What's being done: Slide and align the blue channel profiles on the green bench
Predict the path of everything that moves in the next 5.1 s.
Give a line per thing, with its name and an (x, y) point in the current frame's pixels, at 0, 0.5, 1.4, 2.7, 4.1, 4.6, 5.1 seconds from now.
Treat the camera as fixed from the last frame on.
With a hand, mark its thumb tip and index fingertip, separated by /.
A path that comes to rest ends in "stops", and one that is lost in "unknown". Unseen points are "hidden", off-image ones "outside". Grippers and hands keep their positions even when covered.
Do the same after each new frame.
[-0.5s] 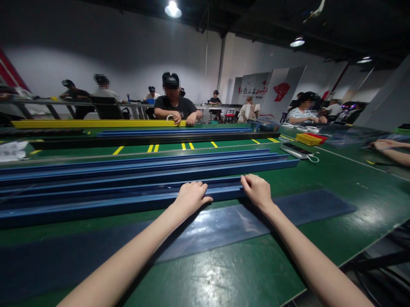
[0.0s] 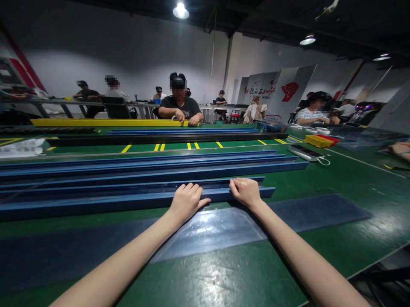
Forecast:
long blue channel profile: (136, 201) (136, 202) (136, 202) (136, 201) (140, 199) (142, 199) (144, 198)
left hand: (209, 199)/(199, 196) (209, 199)/(199, 197) (209, 199)/(200, 194) (209, 197)/(201, 193) (207, 197)/(199, 188) stops
right hand: (231, 180)/(234, 189) (231, 182)/(234, 190) (230, 183)/(233, 189) (224, 194)/(226, 194) (221, 193)/(225, 193) (227, 191)/(231, 193) (234, 190)/(237, 192)

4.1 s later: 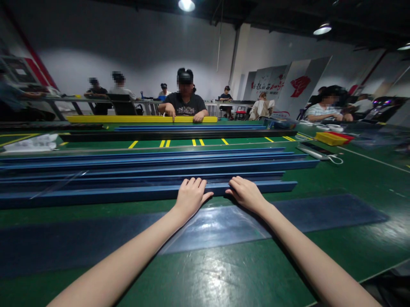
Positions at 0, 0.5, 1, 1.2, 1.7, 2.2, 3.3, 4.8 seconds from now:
right hand: (227, 190)/(231, 190) (233, 189)/(237, 190) (240, 188)/(243, 189) stops

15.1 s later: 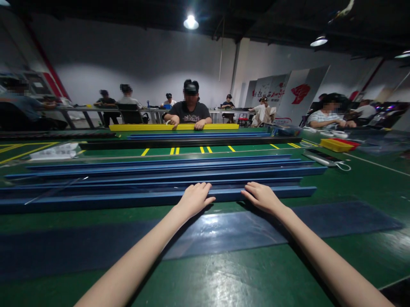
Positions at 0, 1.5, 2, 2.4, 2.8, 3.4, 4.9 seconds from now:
long blue channel profile: (158, 197) (157, 197) (159, 197) (159, 198) (159, 197) (160, 197) (170, 196)
left hand: (214, 199)/(211, 191) (197, 200)/(188, 195) (197, 199)/(187, 197) (197, 199)/(187, 197) (197, 199)/(187, 197) (197, 199)/(187, 195) (197, 200)/(189, 193)
right hand: (242, 192)/(247, 196) (226, 191)/(229, 195) (230, 189)/(234, 194) (229, 189)/(233, 194) (229, 189)/(232, 194) (224, 193)/(229, 193) (239, 192)/(242, 192)

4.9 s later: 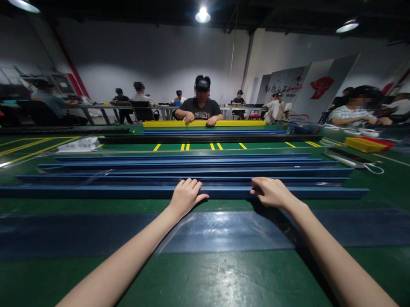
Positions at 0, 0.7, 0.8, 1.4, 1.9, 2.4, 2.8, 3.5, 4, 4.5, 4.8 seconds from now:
right hand: (253, 191)/(256, 191) (236, 191)/(242, 190) (239, 190)/(244, 190) (244, 192)/(248, 191) (243, 193)/(247, 190) (243, 193)/(247, 190) (243, 193)/(246, 190) (242, 193)/(246, 190) (243, 193)/(247, 190) (235, 194)/(239, 191) (234, 191)/(239, 191)

